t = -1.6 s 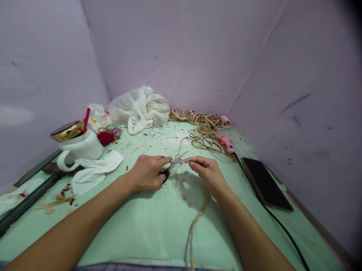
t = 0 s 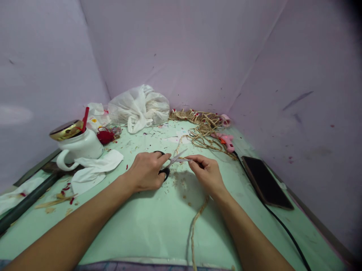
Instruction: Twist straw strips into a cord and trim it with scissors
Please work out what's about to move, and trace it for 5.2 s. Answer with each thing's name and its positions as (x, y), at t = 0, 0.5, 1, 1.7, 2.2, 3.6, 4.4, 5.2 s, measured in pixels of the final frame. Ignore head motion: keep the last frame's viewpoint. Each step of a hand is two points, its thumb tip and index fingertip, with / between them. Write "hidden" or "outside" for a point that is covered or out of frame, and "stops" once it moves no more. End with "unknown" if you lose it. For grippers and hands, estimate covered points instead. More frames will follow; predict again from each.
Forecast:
black-handled scissors: (171, 162) (172, 163) (173, 164) (172, 165) (171, 164) (155, 142) (162, 145) (172, 163)
twisted straw cord: (208, 199) (204, 192) (204, 194) (204, 196) (203, 196) (191, 189) (188, 189) (203, 191)
left hand: (163, 171)/(170, 157) (163, 173)/(172, 157) (164, 174)/(173, 159) (160, 172)/(172, 160) (158, 171)/(171, 161) (167, 151)/(159, 142) (174, 156)/(165, 146) (161, 173)/(171, 162)
right hand: (191, 162)/(184, 160) (190, 165)/(186, 164) (185, 167)/(182, 165) (185, 172)/(180, 167) (185, 170)/(180, 166) (176, 176)/(176, 176) (174, 176)/(174, 172) (186, 167)/(186, 163)

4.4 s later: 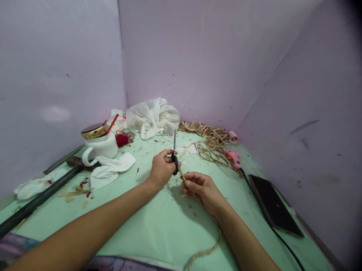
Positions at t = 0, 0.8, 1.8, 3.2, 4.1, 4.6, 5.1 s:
black-handled scissors: (174, 153) (181, 170) (180, 173) (165, 146) (159, 146) (163, 147) (180, 164)
twisted straw cord: (196, 197) (210, 201) (212, 204) (187, 184) (184, 181) (186, 182) (203, 197)
left hand: (185, 164)/(177, 154) (171, 179)/(181, 169) (166, 180)/(174, 179) (174, 154)/(169, 146) (169, 152)/(162, 144) (172, 153)/(166, 147) (170, 174)/(177, 164)
right hand: (185, 182)/(183, 179) (195, 176)/(195, 173) (195, 179)/(192, 176) (189, 189)/(187, 187) (184, 179)/(182, 175) (186, 180)/(181, 176) (197, 173)/(195, 168)

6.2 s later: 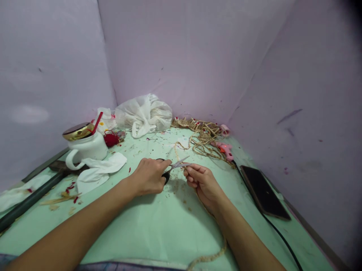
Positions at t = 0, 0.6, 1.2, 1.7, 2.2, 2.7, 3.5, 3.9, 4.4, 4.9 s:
black-handled scissors: (171, 167) (169, 158) (170, 166) (170, 168) (168, 166) (169, 160) (168, 157) (161, 148) (162, 149) (169, 154)
twisted straw cord: (195, 191) (197, 192) (199, 195) (187, 166) (188, 165) (190, 163) (180, 173) (177, 174) (191, 185) (181, 192)
left hand: (161, 177)/(169, 169) (162, 169)/(168, 166) (159, 174)/(171, 163) (157, 175)/(169, 166) (155, 173)/(167, 166) (158, 170)/(167, 165) (175, 163)/(173, 157) (173, 156)/(165, 147) (171, 157)/(165, 152) (176, 159)/(171, 152)
right hand: (186, 170)/(185, 170) (188, 167)/(184, 165) (189, 169)/(186, 170) (187, 168)/(185, 166) (189, 166)/(187, 165) (192, 164)/(189, 164) (182, 174)/(180, 165) (174, 177)/(177, 177) (183, 170)/(180, 168) (174, 179)/(170, 179)

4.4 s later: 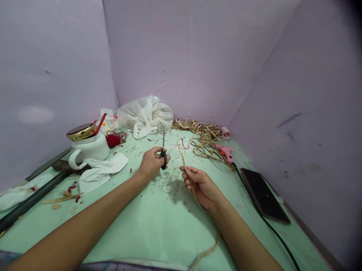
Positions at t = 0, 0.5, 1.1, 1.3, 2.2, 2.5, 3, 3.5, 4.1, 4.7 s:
black-handled scissors: (163, 151) (171, 155) (141, 131) (144, 133) (156, 142) (164, 155) (165, 171) (165, 169) (168, 172) (167, 169)
twisted straw cord: (192, 187) (182, 193) (173, 195) (172, 193) (178, 192) (197, 197) (198, 196) (199, 193) stops
left hand: (172, 159)/(166, 153) (177, 161)/(172, 153) (151, 137)/(145, 131) (152, 141)/(147, 135) (165, 149)/(160, 144) (163, 167)/(165, 159) (157, 179)/(163, 169) (155, 178)/(163, 168) (159, 181)/(167, 171) (155, 177)/(165, 166)
right hand: (185, 172)/(181, 169) (175, 180)/(171, 180) (173, 203)/(165, 193) (173, 206)/(165, 196) (173, 182)/(175, 180) (186, 172)/(187, 169) (189, 169)/(188, 167) (189, 167)/(188, 165) stops

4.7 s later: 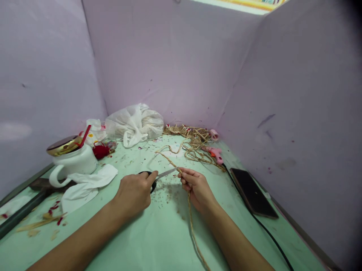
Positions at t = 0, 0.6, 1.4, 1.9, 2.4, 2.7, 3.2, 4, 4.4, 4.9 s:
black-handled scissors: (158, 177) (160, 178) (158, 175) (148, 152) (162, 158) (159, 157) (162, 179) (161, 178) (160, 175) (162, 174)
twisted straw cord: (189, 197) (190, 196) (189, 195) (175, 196) (177, 197) (188, 195) (192, 196) (193, 198) (192, 197) (191, 205)
left hand: (146, 187)/(156, 174) (149, 187)/(158, 172) (152, 186)/(160, 178) (155, 156)/(153, 151) (172, 166)/(166, 159) (164, 171)/(161, 163) (153, 187)/(161, 175) (150, 188)/(161, 174) (153, 188)/(163, 179) (152, 186)/(159, 170)
right hand: (181, 174)/(178, 170) (183, 174)/(182, 170) (181, 174)/(181, 170) (171, 190)/(170, 187) (169, 188)/(166, 183) (176, 179)/(176, 175) (181, 175)/(181, 170) stops

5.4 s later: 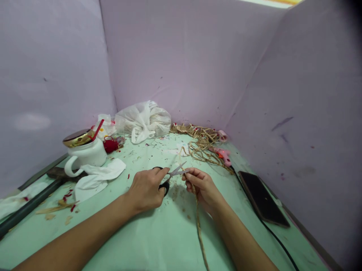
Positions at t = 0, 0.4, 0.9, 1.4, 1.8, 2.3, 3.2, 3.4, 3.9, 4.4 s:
black-handled scissors: (170, 175) (172, 176) (172, 178) (170, 179) (162, 166) (168, 161) (172, 168) (169, 165) (170, 173) (169, 175)
twisted straw cord: (196, 199) (201, 202) (201, 204) (200, 205) (194, 203) (188, 206) (181, 206) (189, 205) (200, 209) (200, 209)
left hand: (161, 186)/(169, 170) (162, 189)/(171, 173) (160, 189)/(172, 171) (156, 188)/(170, 177) (169, 174)/(167, 167) (172, 172)/(171, 161) (179, 179)/(174, 168) (170, 178)/(170, 167) (160, 184)/(170, 169) (156, 184)/(170, 172)
right hand: (186, 175)/(185, 174) (186, 180)/(181, 175) (184, 184)/(179, 178) (185, 183)/(180, 179) (181, 185)/(179, 181) (172, 188)/(175, 192) (174, 186)/(177, 186) (179, 182)/(180, 178) (182, 182)/(178, 176) (182, 185)/(175, 176)

